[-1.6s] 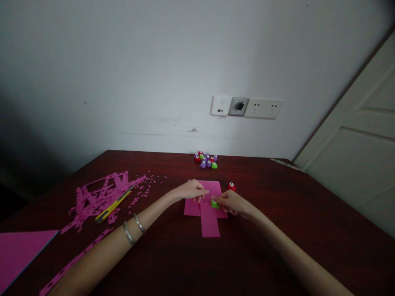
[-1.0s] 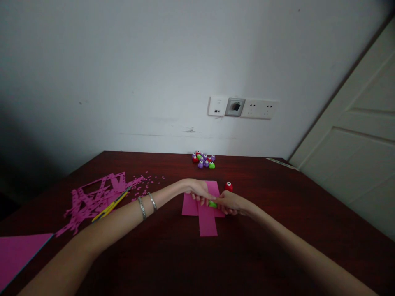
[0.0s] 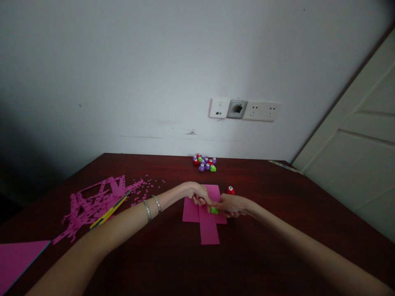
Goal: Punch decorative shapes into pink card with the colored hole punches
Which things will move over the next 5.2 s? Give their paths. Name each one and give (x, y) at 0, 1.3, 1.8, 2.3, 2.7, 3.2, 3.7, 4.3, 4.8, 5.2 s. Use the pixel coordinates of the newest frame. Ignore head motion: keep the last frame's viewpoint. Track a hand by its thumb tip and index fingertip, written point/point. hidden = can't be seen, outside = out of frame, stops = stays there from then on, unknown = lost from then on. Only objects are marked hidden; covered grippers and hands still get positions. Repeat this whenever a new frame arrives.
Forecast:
green hole punch: (214, 210) (214, 209) (213, 208) (217, 208) (231, 215) (232, 216) hidden hidden (232, 214) (232, 214)
left hand: (218, 207)/(208, 212) (208, 218)/(201, 211) (208, 217)/(202, 211) (207, 217)/(202, 212) (207, 218)/(202, 212) (207, 217)/(202, 212) (204, 205)/(201, 205) (192, 179)/(191, 180) (204, 171)/(197, 169) (202, 170)/(198, 170)
right hand: (208, 203)/(221, 214) (212, 204)/(217, 214) (214, 209)/(215, 207) (221, 212)/(217, 209) (236, 219)/(230, 214) (235, 214)/(229, 210) (220, 226)/(219, 232) (218, 225)/(221, 233) (218, 225)/(221, 231) (218, 225)/(220, 230)

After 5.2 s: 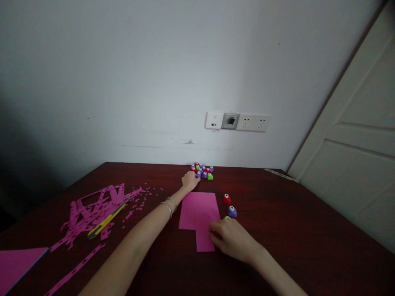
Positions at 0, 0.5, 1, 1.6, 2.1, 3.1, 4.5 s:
purple hole punch: (198, 175) (200, 183) (202, 195) (206, 197) (212, 199) (216, 198) (216, 206)
left hand: (200, 178)/(196, 178) (200, 188)/(198, 189) (202, 201)/(200, 199) (204, 203)/(207, 198) (199, 213)/(210, 205) (194, 202)/(202, 203) (198, 217)/(201, 213)
right hand: (213, 232)/(216, 238) (214, 214)/(209, 213) (211, 210)/(207, 197) (209, 211)/(207, 196) (210, 203)/(212, 196) (217, 201)/(218, 200) (218, 210)/(218, 207)

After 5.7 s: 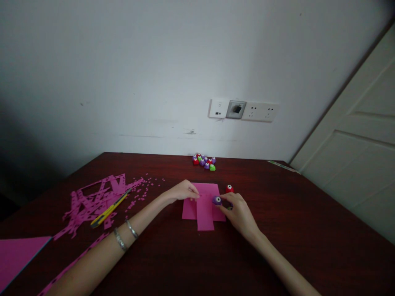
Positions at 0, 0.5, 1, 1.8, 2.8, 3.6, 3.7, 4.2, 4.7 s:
purple hole punch: (217, 201) (217, 200) (215, 201) (212, 204) (210, 208) stops
left hand: (200, 198)/(200, 200) (200, 198)/(201, 199) (200, 197)/(200, 199) (199, 197)/(199, 199) (200, 204)/(199, 201) (203, 191)/(196, 199) (205, 193)/(197, 201) (215, 205)/(204, 208) (217, 208)/(204, 209)
right hand: (219, 205)/(217, 199) (218, 205)/(218, 200) (216, 207)/(216, 200) (214, 209)/(212, 203) (212, 211)/(211, 206) (210, 204)/(223, 207) (209, 204)/(223, 207) (209, 207)/(219, 206) unknown

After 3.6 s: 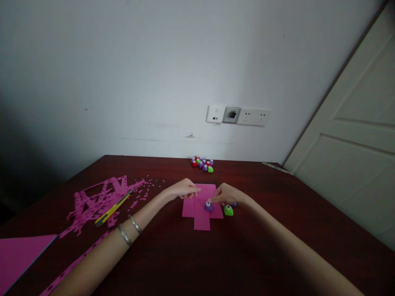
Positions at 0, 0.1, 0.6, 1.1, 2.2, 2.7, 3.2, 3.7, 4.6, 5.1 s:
purple hole punch: (209, 206) (209, 207) (209, 207) (209, 207) (209, 207) (209, 206) (209, 206) (217, 205) (229, 208) (229, 208)
left hand: (203, 190)/(196, 198) (204, 192)/(197, 199) (214, 202)/(203, 206) (215, 206)/(203, 207) (202, 212)/(198, 208) stops

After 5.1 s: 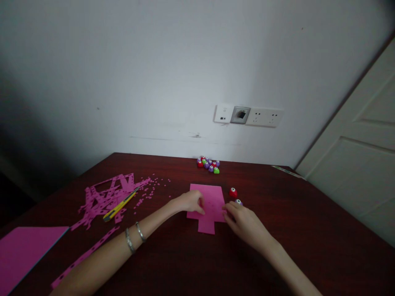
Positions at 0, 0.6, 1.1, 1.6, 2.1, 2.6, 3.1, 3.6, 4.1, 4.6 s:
red hole punch: (200, 164) (200, 164) (200, 163) (200, 163) (198, 162) (200, 162) (208, 184) (210, 193) (215, 204) (223, 199)
left hand: (205, 216)/(202, 208) (203, 199)/(202, 201) (198, 169)/(196, 165) (202, 166)/(198, 164) (201, 166)/(198, 164) (201, 166)/(199, 165) (208, 189)/(206, 183) (211, 199)/(208, 191) (215, 212)/(214, 203) (206, 205)/(202, 196)
right hand: (227, 213)/(224, 215) (221, 223)/(217, 228) (221, 223)/(216, 228) (221, 224)/(215, 227) (220, 224)/(215, 226) (219, 223)/(215, 226) (219, 223)/(216, 226) (221, 207)/(219, 198) (217, 211)/(213, 204) (223, 206)/(222, 201)

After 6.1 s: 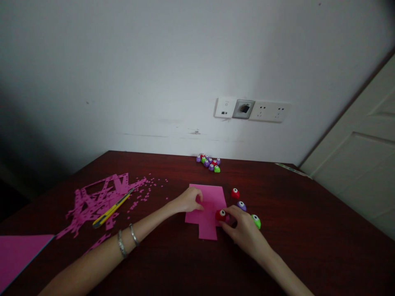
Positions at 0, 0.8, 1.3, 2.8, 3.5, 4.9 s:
left hand: (204, 210)/(202, 204) (204, 200)/(203, 199) (205, 199)/(204, 199) (205, 200)/(204, 199) (209, 213)/(209, 199) (215, 200)/(207, 203)
right hand: (224, 220)/(219, 216) (222, 217)/(221, 212) (221, 218)/(221, 211) (221, 219)/(217, 212) (220, 221)/(216, 216) (218, 213)/(229, 229)

